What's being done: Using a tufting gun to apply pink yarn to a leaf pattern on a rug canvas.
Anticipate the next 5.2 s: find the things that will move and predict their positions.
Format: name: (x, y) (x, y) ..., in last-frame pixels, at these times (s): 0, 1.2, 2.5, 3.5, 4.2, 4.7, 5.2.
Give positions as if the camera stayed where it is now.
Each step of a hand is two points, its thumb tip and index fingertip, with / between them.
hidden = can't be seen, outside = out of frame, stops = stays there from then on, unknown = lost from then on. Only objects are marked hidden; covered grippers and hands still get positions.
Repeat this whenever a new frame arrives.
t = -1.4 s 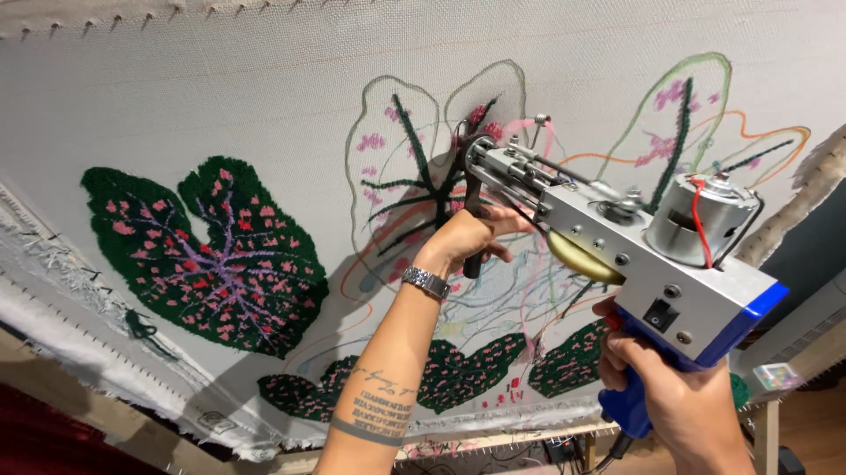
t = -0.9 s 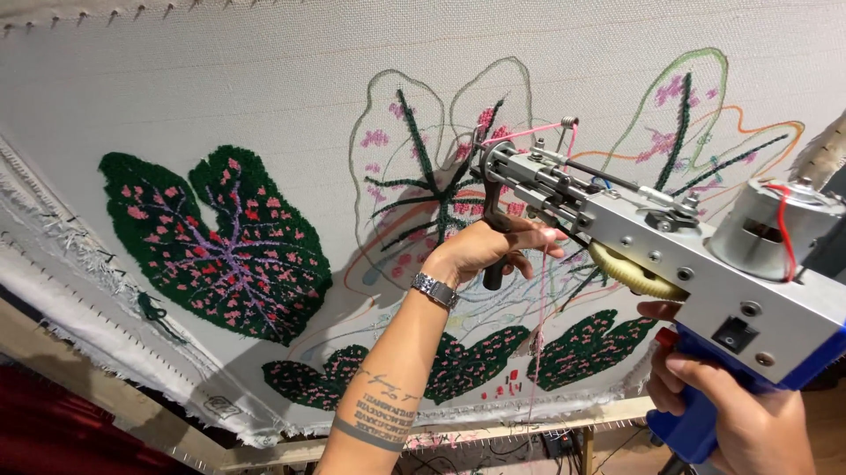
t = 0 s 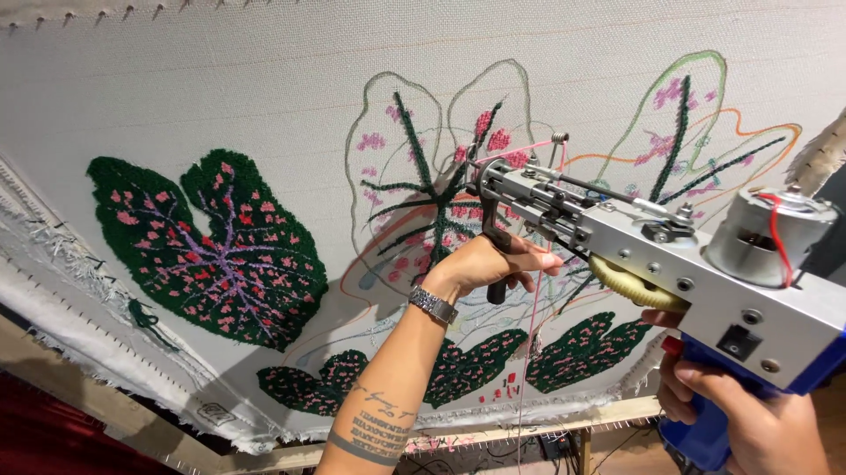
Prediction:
silver and blue tufting gun: (687, 277) (627, 271) (697, 278) (678, 269) (635, 265) (653, 262) (701, 273)
pink yarn strand: (539, 270) (517, 253) (554, 259) (546, 260) (533, 250) (550, 139) (579, 255)
left hand: (549, 260)/(557, 265) (518, 229)/(525, 230) (554, 242)/(565, 243) (554, 256)/(559, 255) (530, 225)/(535, 228) (539, 218)/(546, 218) (560, 240)/(572, 237)
right hand: (687, 375)/(677, 340) (607, 349)/(602, 317) (688, 374)/(677, 331) (673, 366)/(659, 324) (630, 344)/(626, 310) (644, 344)/(641, 314) (688, 364)/(675, 328)

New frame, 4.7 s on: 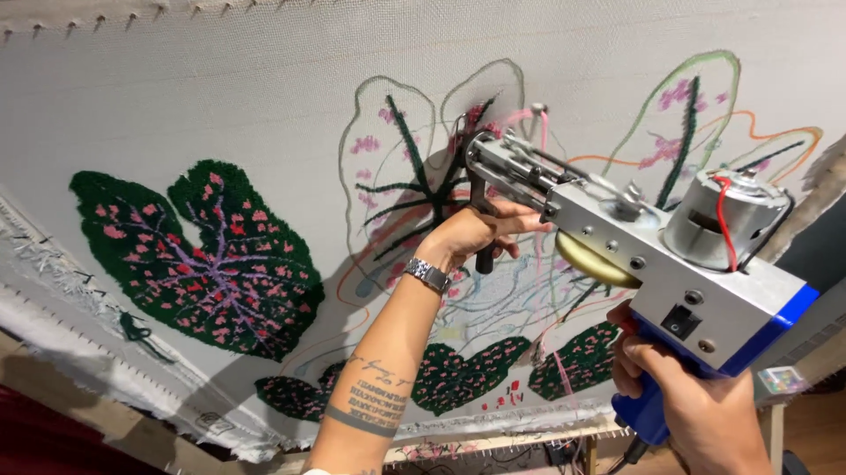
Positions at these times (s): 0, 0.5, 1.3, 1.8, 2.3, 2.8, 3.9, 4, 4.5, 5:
silver and blue tufting gun: (648, 267) (696, 278) (708, 283) (709, 295) (727, 304) (726, 302) (732, 305) (731, 304) (732, 309) (738, 324)
pink yarn strand: (545, 145) (574, 260) (559, 262) (576, 268) (582, 276) (592, 281) (592, 280) (591, 280) (595, 284) (589, 294)
left hand: (534, 223)/(542, 224) (555, 244)/(568, 242) (555, 249)/(566, 244) (514, 250)/(519, 232) (447, 165)/(440, 160) (442, 175)/(434, 173) (447, 173)/(436, 170) (449, 172)/(439, 165) (448, 174)/(443, 168) (441, 205)/(440, 208)
right hand: (639, 349)/(636, 319) (684, 369)/(671, 334) (700, 372)/(682, 333) (713, 382)/(698, 340) (721, 393)/(708, 350) (724, 394)/(709, 341) (733, 398)/(723, 347) (731, 399)/(720, 343) (733, 404)/(728, 341) (740, 417)/(733, 357)

